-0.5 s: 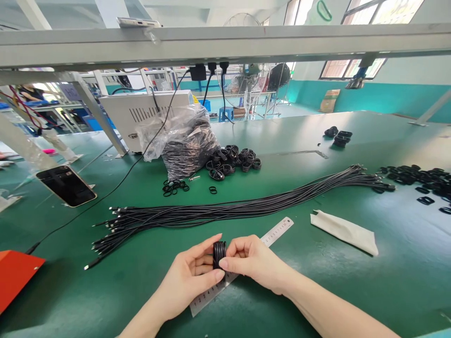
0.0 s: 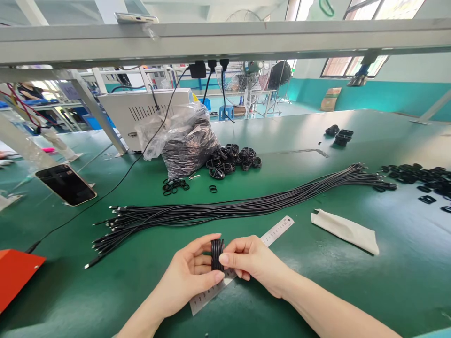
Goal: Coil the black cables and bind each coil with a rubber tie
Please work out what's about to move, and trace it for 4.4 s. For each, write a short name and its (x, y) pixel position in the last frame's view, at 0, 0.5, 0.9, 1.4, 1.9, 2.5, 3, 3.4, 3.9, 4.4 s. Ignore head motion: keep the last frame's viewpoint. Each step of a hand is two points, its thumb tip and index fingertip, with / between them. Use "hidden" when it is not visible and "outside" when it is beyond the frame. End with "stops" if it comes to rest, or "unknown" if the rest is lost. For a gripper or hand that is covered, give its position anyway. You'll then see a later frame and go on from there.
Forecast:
coiled black cable: (217, 255) (216, 253) (215, 252) (219, 256) (215, 253) (216, 252) (220, 262) (235, 217) hidden hidden
left hand: (223, 273)/(220, 234) (224, 271)/(219, 234) (224, 269)/(218, 232) (225, 273)/(221, 236) (222, 267)/(220, 236) (225, 269)/(227, 245) (231, 279)/(230, 246) (205, 239)/(215, 231) (188, 227)/(191, 222) (163, 220)/(165, 213)
right hand: (220, 255)/(227, 259) (219, 263)/(229, 266) (220, 256)/(228, 266) (216, 257)/(232, 259) (218, 279)/(221, 230) (207, 299)/(214, 226) (219, 278)/(212, 242) (224, 231)/(232, 199) (217, 194)/(216, 188) (224, 206)/(219, 209)

